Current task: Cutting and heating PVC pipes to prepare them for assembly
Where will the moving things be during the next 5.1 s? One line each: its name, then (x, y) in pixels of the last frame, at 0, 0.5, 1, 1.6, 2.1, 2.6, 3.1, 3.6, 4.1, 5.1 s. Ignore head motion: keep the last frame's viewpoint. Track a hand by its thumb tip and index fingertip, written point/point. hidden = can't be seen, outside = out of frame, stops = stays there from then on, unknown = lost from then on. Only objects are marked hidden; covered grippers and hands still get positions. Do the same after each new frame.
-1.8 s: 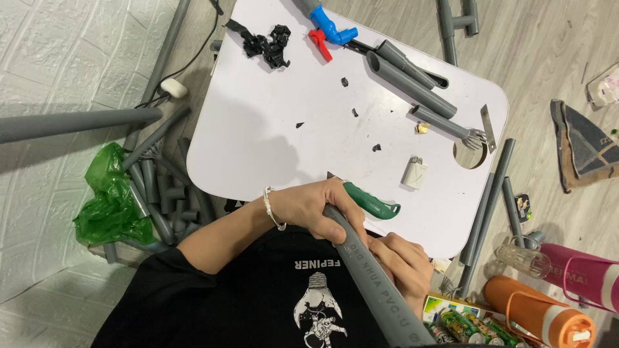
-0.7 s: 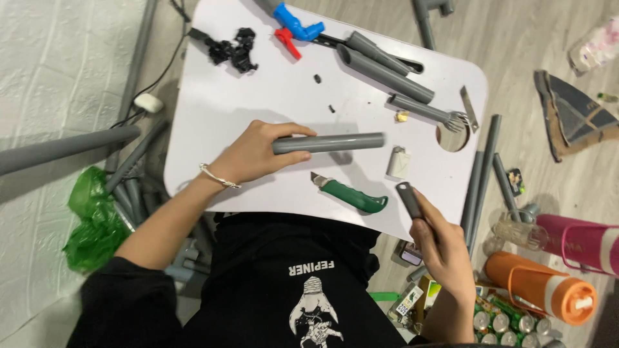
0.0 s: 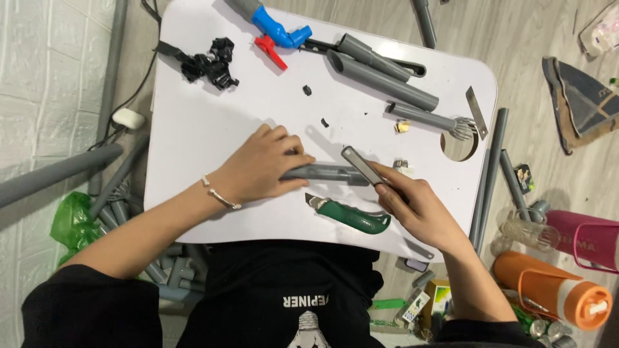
short grey PVC pipe: (317, 172) (334, 159) (334, 153) (328, 156) stops
long metal hacksaw blade: (401, 198) (447, 136) (447, 126) (415, 168) (402, 172) (406, 171) (406, 167) (410, 163) (408, 160) (409, 166)
left hand: (308, 184)/(310, 164) (314, 168)/(317, 150) (315, 160)/(317, 142) (310, 166)/(312, 143) (311, 164)/(312, 142) (312, 164)/(310, 142) (311, 167)/(313, 143) stops
right hand: (381, 187)/(364, 163) (456, 133)/(471, 92) (484, 113)/(496, 86) (393, 162)/(352, 143) (384, 160)/(342, 154) (392, 161)/(345, 156) (400, 161)/(344, 157) (397, 160)/(344, 160) (395, 157)/(340, 159) (397, 163)/(343, 161)

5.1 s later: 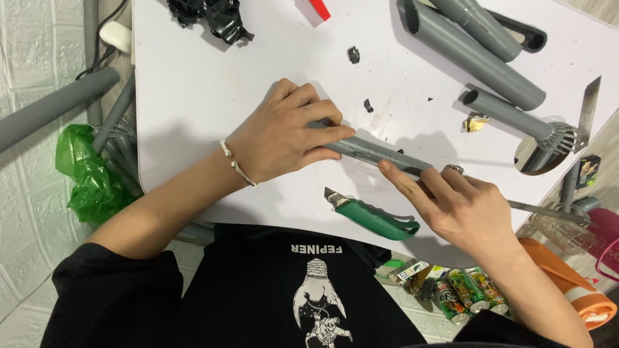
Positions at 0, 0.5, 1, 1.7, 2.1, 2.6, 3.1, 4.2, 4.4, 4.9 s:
short grey PVC pipe: (368, 151) (371, 151) (370, 147) (375, 145) (375, 152) (373, 158) (371, 152) (366, 136) (366, 139) (364, 127)
long metal hacksaw blade: (472, 190) (473, 198) (472, 194) (482, 199) (487, 207) (470, 203) (460, 177) (456, 192) (456, 189) (452, 186)
left hand: (338, 159)/(351, 132) (341, 158)/(352, 132) (344, 153)/(355, 133) (346, 153)/(353, 127) (345, 156)/(351, 133) (344, 162)/(354, 145) (348, 160)/(360, 135) (341, 120)/(345, 122) (342, 140)/(346, 120) (334, 119)/(342, 116)
right hand: (455, 175)/(385, 163) (432, 169)/(391, 163) (414, 172)/(417, 162) (410, 179)/(413, 167) (427, 177)/(423, 188) (402, 184)/(408, 173) (394, 164)/(414, 154) (425, 170)/(424, 194) stops

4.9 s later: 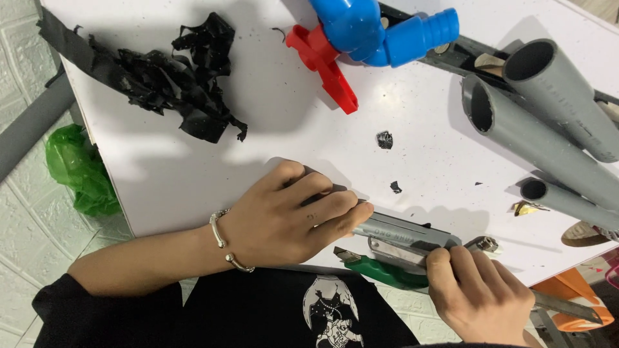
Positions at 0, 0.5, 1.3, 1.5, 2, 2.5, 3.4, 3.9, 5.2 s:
long metal hacksaw blade: (484, 279) (484, 279) (484, 278) (485, 281) (503, 282) (506, 308) (507, 323) (514, 315) (509, 318)
left hand: (352, 208)/(362, 206) (354, 205)/(342, 212) (355, 212)/(352, 206) (358, 216)/(352, 208) (353, 230)/(353, 212) (355, 234)/(355, 214) (355, 231)/(353, 212) (355, 229)/(354, 213) (357, 238)/(354, 210)
right hand: (456, 249)/(446, 272) (451, 247)/(444, 266) (456, 249)/(445, 273) (465, 251)/(445, 274) (437, 231)/(460, 258) (414, 247)/(441, 266) (445, 255)/(450, 265) (451, 253)/(452, 259) (433, 265)/(439, 272)

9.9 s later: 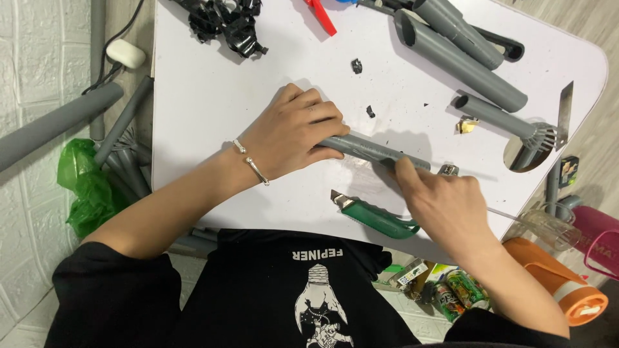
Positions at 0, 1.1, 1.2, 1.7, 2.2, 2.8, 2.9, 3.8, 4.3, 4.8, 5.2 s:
long metal hacksaw blade: (468, 200) (465, 201) (465, 200) (459, 196) (469, 200) (468, 200) (477, 203) (479, 214) (480, 212) (478, 208) (493, 213)
right hand: (403, 178)/(411, 187) (394, 172)/(408, 182) (395, 170)/(407, 181) (389, 175)/(400, 182) (402, 175)/(411, 185) (405, 176)/(412, 186) (414, 180)/(424, 190) (406, 183)/(420, 179) (408, 184)/(421, 181) (409, 182)/(421, 178) (429, 190)/(429, 180)

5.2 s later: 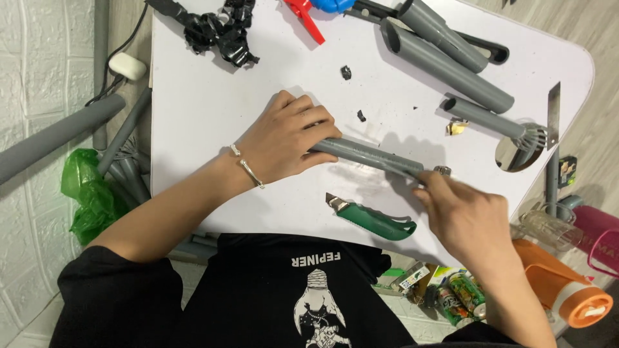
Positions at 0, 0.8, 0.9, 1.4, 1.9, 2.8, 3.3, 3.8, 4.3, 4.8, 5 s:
short grey PVC pipe: (366, 155) (362, 158) (363, 158) (363, 159) (359, 155) (379, 176) (356, 156) (350, 151) (360, 161) (360, 161) (349, 156)
long metal hacksaw blade: (484, 211) (464, 208) (463, 207) (458, 211) (458, 210) (448, 234) (458, 239) (447, 220) (598, 173) (594, 179) (456, 214)
left hand: (337, 159)/(333, 137) (339, 162)/(341, 142) (340, 161)/(340, 141) (340, 165)/(340, 143) (339, 164)/(343, 138) (356, 195)/(357, 190) (327, 163)/(335, 138) (326, 157)/(339, 131) (395, 228)/(414, 203) (373, 265)/(391, 247) (322, 180)/(332, 149)
right hand: (421, 190)/(421, 181) (388, 181)/(413, 190) (390, 180)/(413, 187) (418, 186)/(407, 178) (393, 183)/(393, 184) (408, 222)/(406, 221) (412, 212)/(396, 208) (402, 197)/(392, 153) outside (522, 168)/(533, 165) (420, 182)/(381, 160)

